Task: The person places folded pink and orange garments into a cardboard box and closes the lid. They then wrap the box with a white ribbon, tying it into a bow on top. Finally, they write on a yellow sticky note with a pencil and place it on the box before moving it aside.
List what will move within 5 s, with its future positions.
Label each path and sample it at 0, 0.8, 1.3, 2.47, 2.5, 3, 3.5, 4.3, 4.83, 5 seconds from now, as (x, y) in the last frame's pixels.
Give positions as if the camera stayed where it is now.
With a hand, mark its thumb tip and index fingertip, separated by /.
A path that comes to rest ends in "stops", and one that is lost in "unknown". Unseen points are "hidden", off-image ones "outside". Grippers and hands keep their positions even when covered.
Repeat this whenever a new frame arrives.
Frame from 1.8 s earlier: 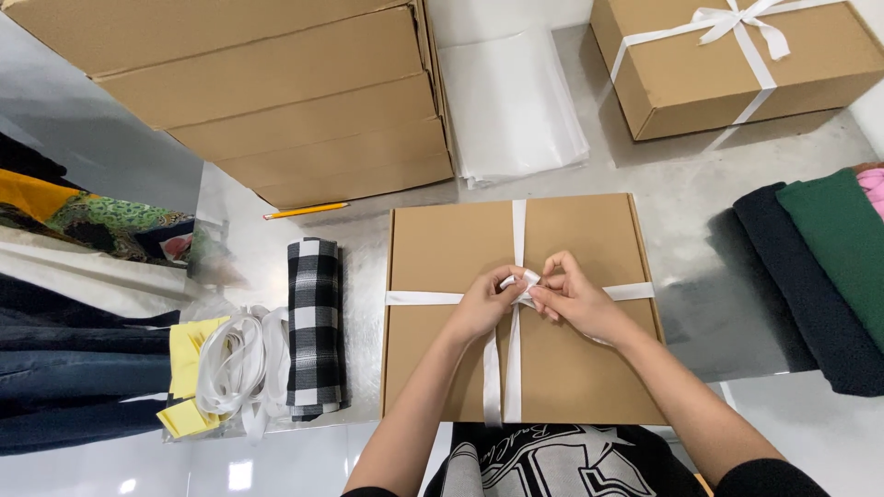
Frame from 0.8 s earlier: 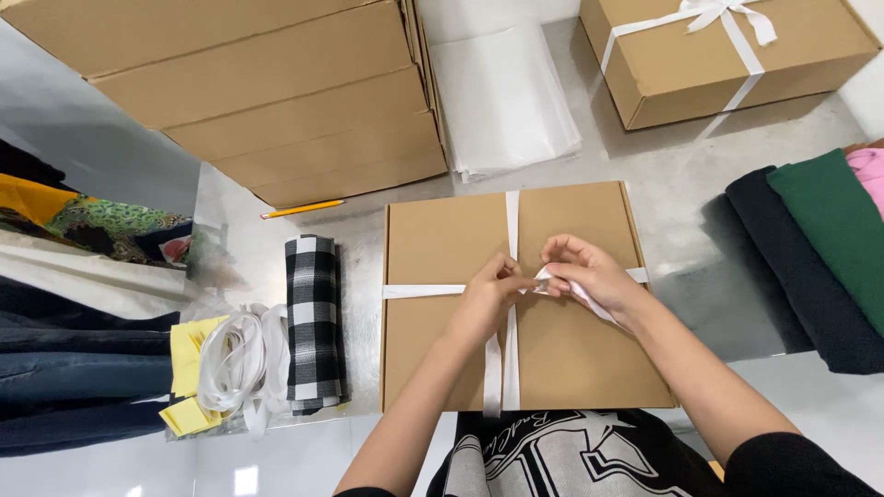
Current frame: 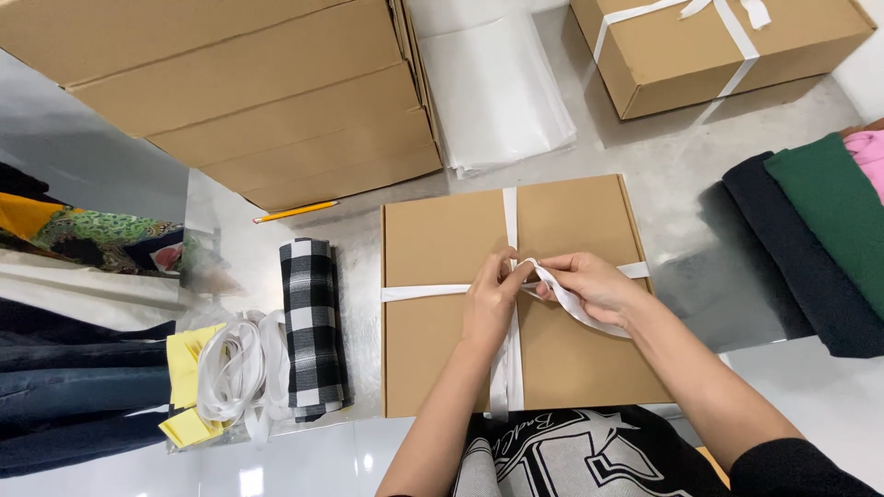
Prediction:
white ribbon: (526, 276) (527, 276) (512, 271) (515, 280) (515, 280) (517, 279) (517, 282) (515, 279) (514, 292) (514, 292)
left hand: (510, 280)/(526, 273) (521, 282)/(532, 274) (468, 264)/(471, 255) (422, 280)/(426, 278) (422, 280)/(425, 279) (421, 284)/(424, 282) (457, 309)/(447, 286) (582, 324)/(574, 311) (486, 290)/(491, 273) (477, 294)/(482, 289)
right hand: (538, 273)/(528, 268) (542, 269)/(531, 267) (568, 259)/(566, 258) (581, 280)/(576, 281) (581, 281)/(576, 282) (591, 275)/(601, 279) (589, 273)/(583, 273) (473, 309)/(463, 287) (557, 317)/(557, 290) (561, 313)/(555, 291)

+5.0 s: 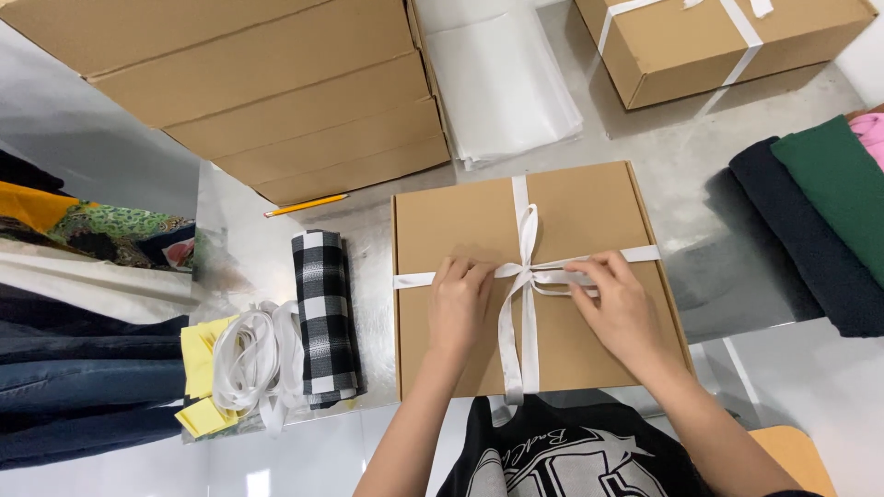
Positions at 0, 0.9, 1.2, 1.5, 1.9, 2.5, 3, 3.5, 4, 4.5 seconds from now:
white ribbon: (526, 273) (525, 274) (541, 272) (546, 269) (530, 263) (527, 263) (530, 265) (529, 260) stops
left hand: (490, 275)/(495, 271) (504, 313)/(495, 305) (538, 285)/(543, 267) (543, 282)/(540, 273) (529, 243)/(525, 242) (495, 255)/(494, 247) (514, 255)/(503, 260) (494, 247)/(480, 260) (499, 257)/(498, 262) (451, 243)/(454, 254)
right hand: (574, 293)/(568, 272) (516, 301)/(523, 311) (585, 243)/(578, 251) (630, 247)/(616, 245) (597, 357)/(587, 352) (594, 255)/(591, 248) (589, 219)/(587, 212) (607, 219)/(604, 220) (614, 226)/(613, 227) (622, 228)/(621, 229)

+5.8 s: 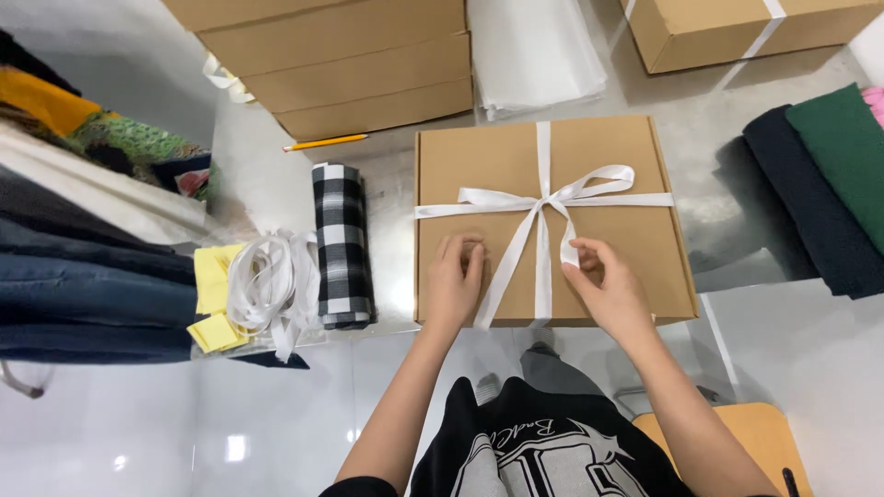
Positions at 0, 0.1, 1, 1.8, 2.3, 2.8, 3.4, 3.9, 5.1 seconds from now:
yellow pencil: (326, 142) (326, 142) (323, 146) (304, 142) (192, 233) (257, 200) (534, 110) (613, 99) (581, 107)
yellow sticky note: hidden hidden hidden hidden (191, 299) (252, 246) (498, 155) (590, 139) (573, 138)
left hand: (479, 248)/(479, 244) (463, 255)/(466, 251) (270, 308)/(274, 302) (216, 293)/(195, 307) (198, 289)/(197, 299) (242, 259)/(234, 236) (489, 153)/(480, 156) (603, 177)/(603, 167) (567, 149)/(557, 131)
right hand: (565, 268)/(574, 246) (560, 265)/(566, 245) (355, 154)/(344, 142) (329, 155)/(331, 150) (207, 261)/(207, 251) (259, 240)/(260, 223) (516, 161)/(521, 148) (608, 135)/(607, 130) (587, 133)/(591, 125)

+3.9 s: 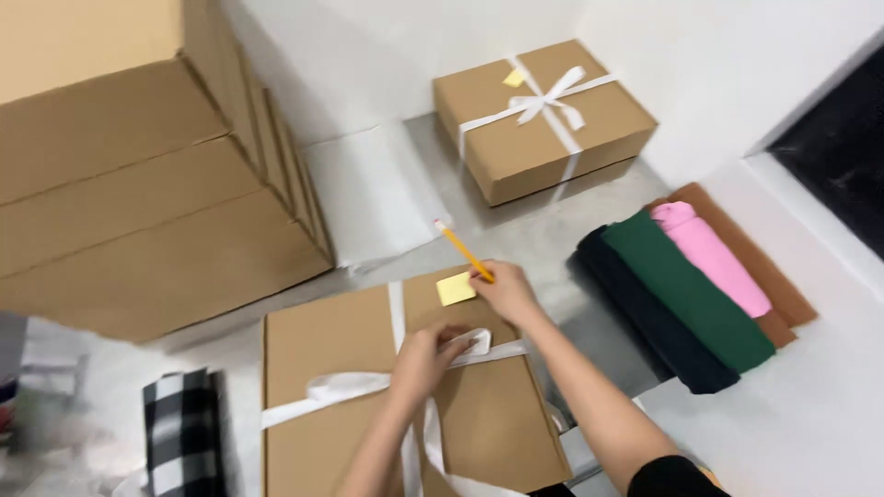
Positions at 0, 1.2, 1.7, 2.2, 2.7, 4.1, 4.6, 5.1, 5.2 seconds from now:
yellow pencil: (466, 253) (432, 271) (450, 261) (464, 255) (452, 255) (446, 253) stops
yellow sticky note: (456, 289) (436, 299) (434, 295) (428, 299) stops
left hand: (468, 343)/(468, 329) (432, 313)/(419, 297) stops
right hand: (471, 284)/(470, 276) (449, 290)/(451, 280) (463, 266)/(472, 276) (424, 262)/(435, 277) (429, 266)/(440, 282) (420, 263)/(435, 284) (426, 263)/(440, 283) stops

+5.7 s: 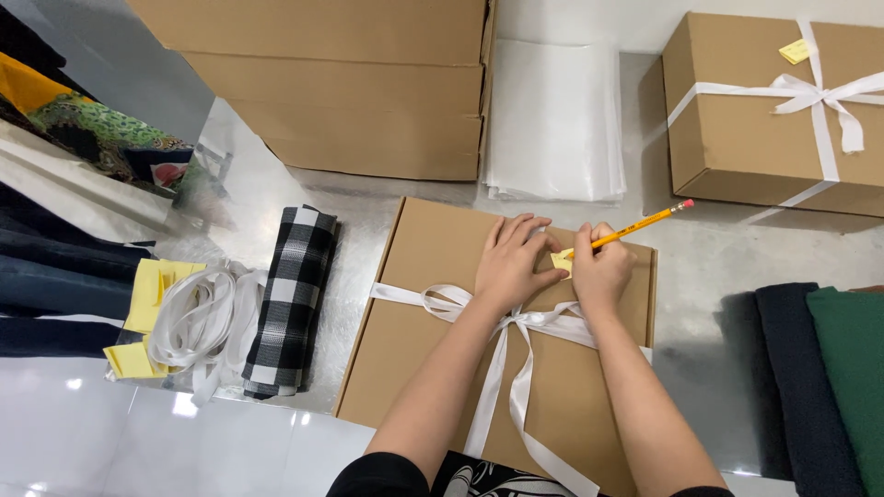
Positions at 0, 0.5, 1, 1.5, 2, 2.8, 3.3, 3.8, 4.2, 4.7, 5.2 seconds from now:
yellow pencil: (630, 229) (634, 229) (646, 238) (646, 239) (653, 238) (657, 238) (673, 249) (630, 228) (633, 226) (631, 225) (675, 244)
right hand: (588, 227)/(588, 256) (593, 227)/(592, 257) (596, 224)/(594, 252) (601, 232)/(597, 257) (604, 232)/(600, 255) (615, 229)/(605, 254) (627, 230)/(612, 256) (586, 233)/(588, 262) (589, 230)/(590, 261) (590, 230)/(590, 260) (615, 216)/(613, 222)

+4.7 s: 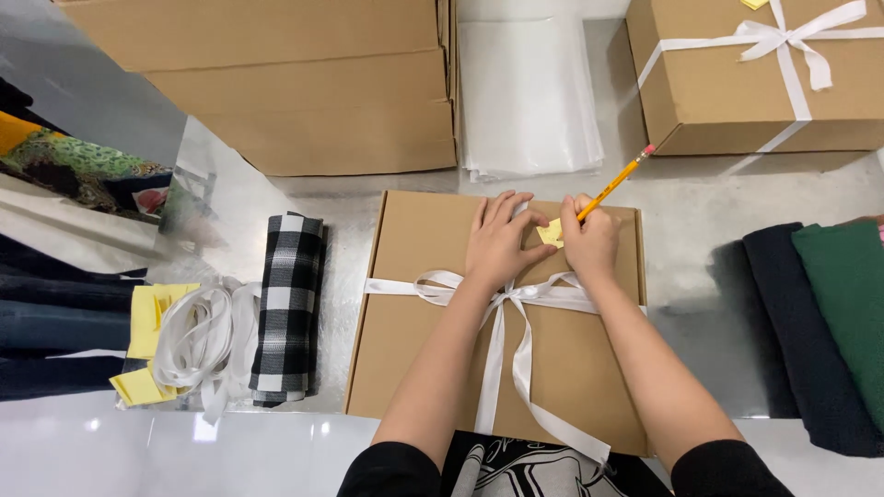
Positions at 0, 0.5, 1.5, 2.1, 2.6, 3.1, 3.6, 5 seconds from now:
yellow pencil: (609, 189) (652, 201) (640, 193) (641, 195) (640, 195) (637, 197) (661, 225) (621, 203)
right hand: (569, 200)/(573, 230) (591, 183)/(590, 188) (582, 192)/(580, 207) (583, 194)/(580, 208) (584, 195)/(581, 209) (583, 195)/(579, 209) (636, 189)/(628, 185) (563, 206)/(575, 222)

